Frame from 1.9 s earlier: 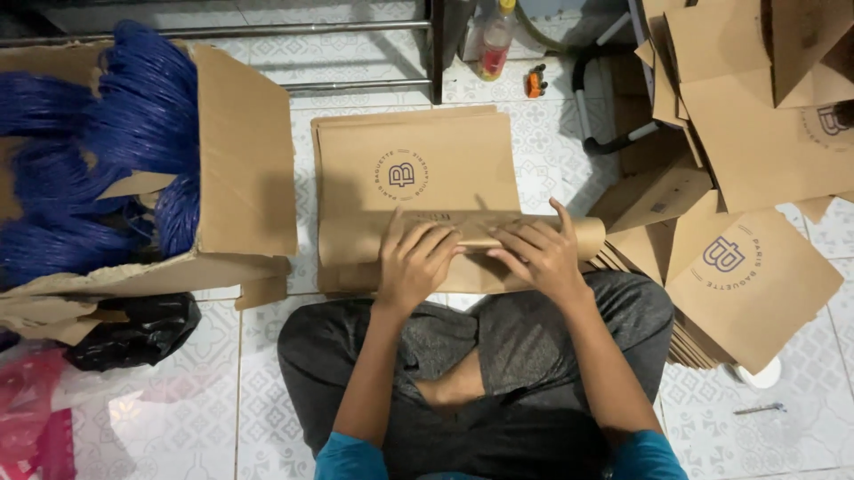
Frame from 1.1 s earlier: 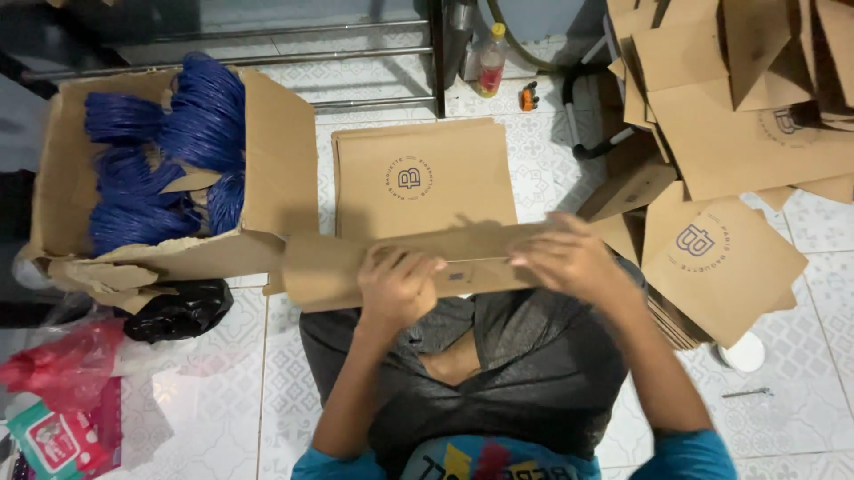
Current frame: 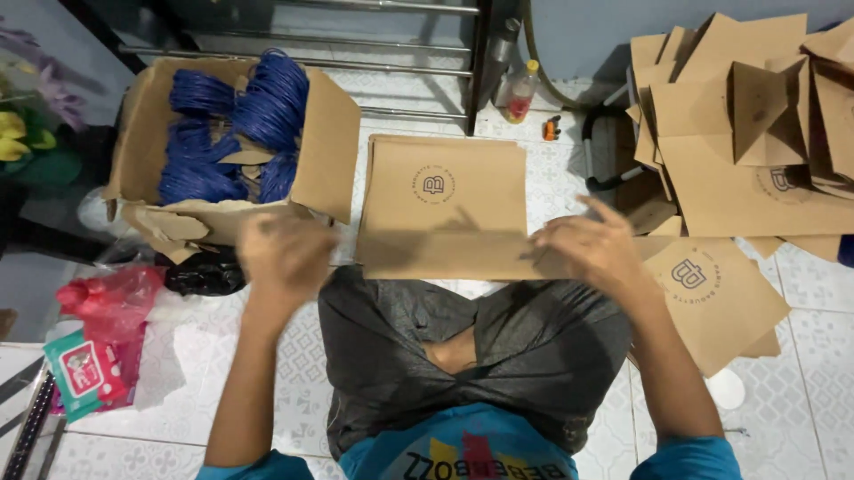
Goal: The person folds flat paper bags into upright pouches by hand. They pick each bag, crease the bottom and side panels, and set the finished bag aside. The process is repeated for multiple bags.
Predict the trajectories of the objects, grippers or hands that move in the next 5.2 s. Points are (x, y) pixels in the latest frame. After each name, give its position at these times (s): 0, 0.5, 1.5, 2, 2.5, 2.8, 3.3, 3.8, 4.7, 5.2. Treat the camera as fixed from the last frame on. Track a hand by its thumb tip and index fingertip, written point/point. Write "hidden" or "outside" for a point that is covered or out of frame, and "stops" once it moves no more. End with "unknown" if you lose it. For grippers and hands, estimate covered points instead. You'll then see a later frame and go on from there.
brown Paris Baguette paper bag: (447, 253) (498, 138) (465, 212) (446, 218) (455, 225) (456, 229) (447, 226) (443, 234) (429, 218) (428, 212)
left hand: (324, 234)/(330, 231) (383, 287)/(366, 216) (463, 287)/(461, 249) (403, 279)/(418, 269) (432, 298)/(452, 281) (437, 301)/(451, 292) (409, 269)/(421, 265) (391, 237)/(379, 219) (358, 228)/(363, 223) (392, 226)/(388, 207)
right hand: (556, 245)/(537, 240) (624, 162)/(613, 177) (495, 247)/(474, 258) (434, 298)/(431, 293) (437, 223)/(439, 203) (430, 191)/(441, 169) (458, 181)/(459, 167) (500, 205)/(504, 200) (424, 236)/(422, 214) (432, 238)/(434, 213)

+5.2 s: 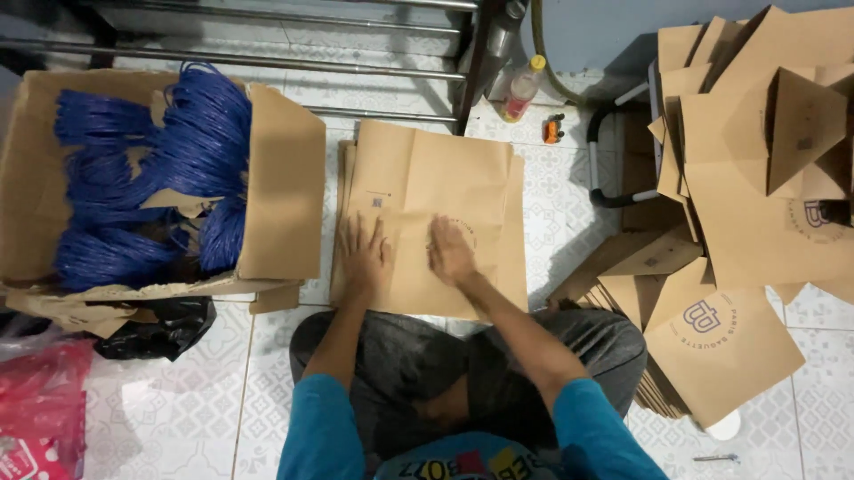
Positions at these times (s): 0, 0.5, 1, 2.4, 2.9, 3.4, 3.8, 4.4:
left hand: (387, 240)/(382, 218) (412, 244)/(397, 218) (477, 263)/(477, 237) (491, 276)/(475, 232) (486, 285)/(498, 274) (497, 310)/(486, 269) (506, 332)/(488, 273) (498, 291)/(499, 261)
right hand: (431, 247)/(432, 219) (454, 251)/(453, 224) (473, 242)/(478, 217) (494, 208)/(532, 166) (488, 232)/(493, 217) (497, 281)/(496, 239) (497, 295)/(497, 248) (502, 236)/(509, 221)

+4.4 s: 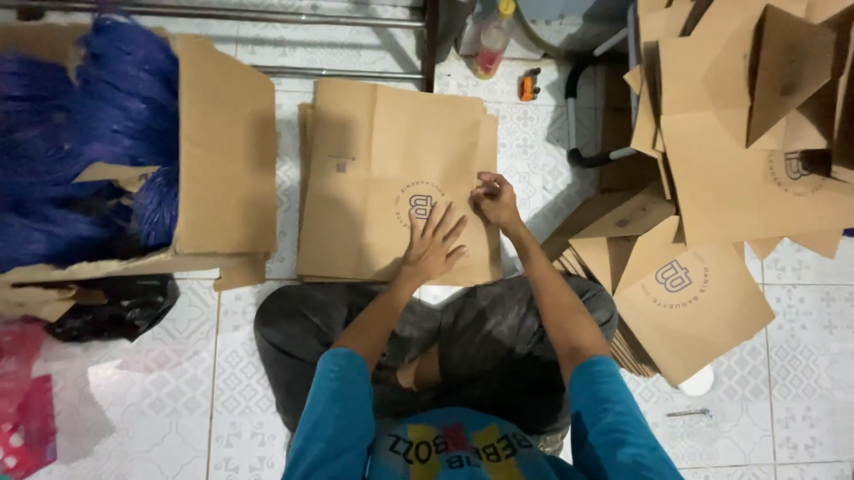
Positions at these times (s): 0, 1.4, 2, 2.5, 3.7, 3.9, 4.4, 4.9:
brown Paris Baguette paper bag: (395, 184) (405, 183) (399, 191) (403, 197) (387, 204) (390, 194) (400, 183) (452, 139)
left hand: (466, 250)/(467, 218) (478, 268)/(465, 231) (447, 261)/(449, 247) (388, 157)/(389, 128) (462, 152)/(473, 121) (458, 159)/(468, 133) (348, 190)/(321, 168) (353, 170)/(340, 171)
right hand: (472, 192)/(480, 176) (462, 251)/(461, 219) (459, 193)/(470, 169) (463, 197)/(469, 172) (459, 146)/(476, 112) (467, 133)/(484, 105) (467, 177)/(488, 165) (518, 135)/(520, 123)

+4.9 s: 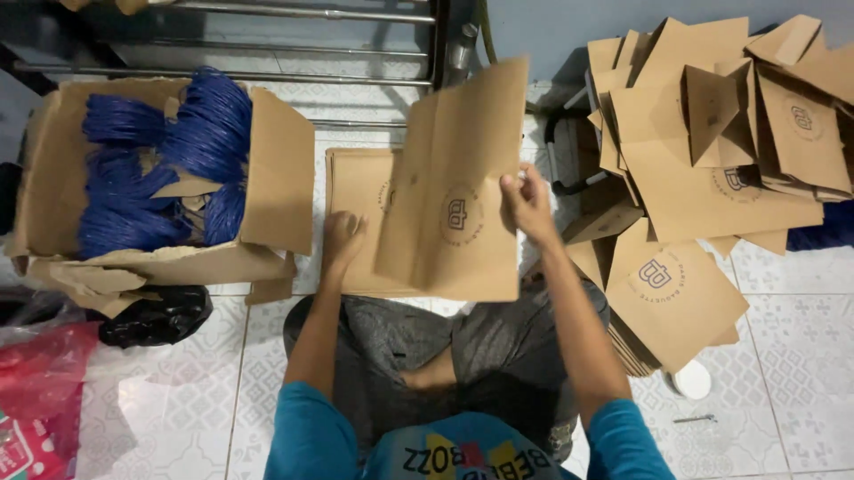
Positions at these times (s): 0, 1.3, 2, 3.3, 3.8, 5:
brown Paris Baguette paper bag: (451, 187) (440, 251) (438, 237) (443, 249) (442, 221) (418, 243)
left hand: (368, 217)/(356, 220) (402, 262)/(397, 259) (376, 274)/(389, 271) (411, 261)/(394, 237) (383, 222)/(385, 219) (421, 239)/(420, 217)
right hand: (503, 177)/(504, 168) (522, 247)/(512, 237) (497, 252)/(500, 227) (472, 260)/(477, 247) (497, 221)/(492, 222) (408, 228)/(405, 217)

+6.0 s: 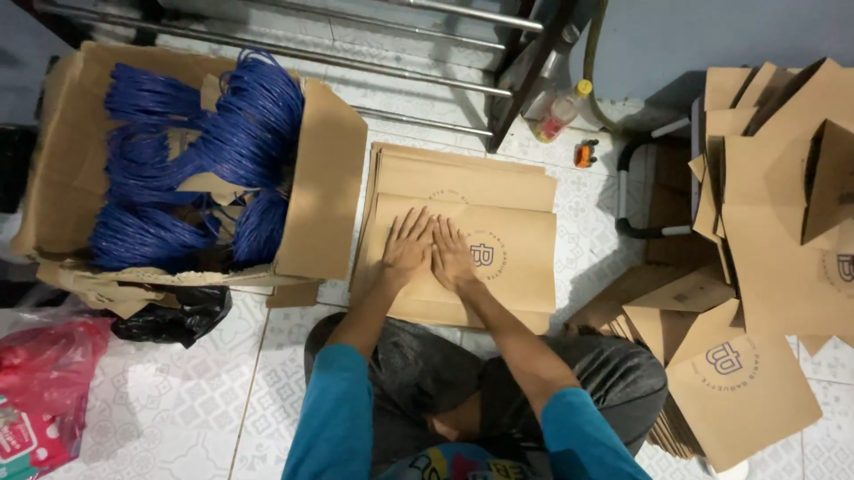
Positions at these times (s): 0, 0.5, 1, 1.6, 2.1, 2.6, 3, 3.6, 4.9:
brown Paris Baguette paper bag: (462, 256) (463, 258) (465, 249) (467, 236) (515, 282) (560, 300) (595, 297) (584, 302) (586, 326)
left hand: (430, 244)/(436, 217) (424, 230)/(393, 197) (427, 235)/(432, 204) (435, 249)/(427, 218) (563, 354)/(520, 243) (550, 353)/(569, 308) (567, 366)/(552, 352) (546, 394)/(532, 365) (512, 422)/(501, 385)
right hand: (432, 247)/(433, 222) (516, 256)/(541, 235) (434, 223)/(433, 197) (475, 193)/(479, 189) (509, 347)/(551, 304) (584, 347)/(576, 284) (602, 350)/(626, 327) (583, 360)/(572, 356) (584, 420)/(580, 389)

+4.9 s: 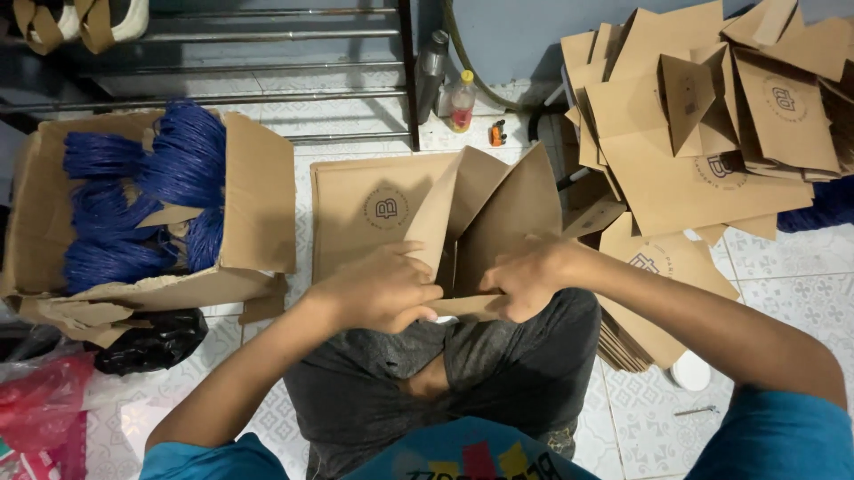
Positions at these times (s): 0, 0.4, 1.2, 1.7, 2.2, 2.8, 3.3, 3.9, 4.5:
brown Paris Baguette paper bag: (480, 233) (457, 228) (446, 222) (439, 209) (446, 207) (439, 204) (441, 200) (435, 204) (408, 208)
left hand: (433, 319)/(425, 299) (409, 285)/(403, 274) (405, 246)/(397, 235) (431, 292)/(421, 268) (423, 283)/(418, 275) (435, 292)/(429, 283) (429, 264)/(429, 243) (419, 260)/(429, 256) (418, 243)/(417, 242)
right hand: (496, 308)/(499, 294) (508, 279)/(537, 277) (486, 254)/(492, 243) (473, 282)/(476, 267) (473, 272)/(473, 266) (481, 274)/(478, 269) (500, 255)/(490, 237) (452, 274)/(452, 263) (448, 283)/(449, 269)

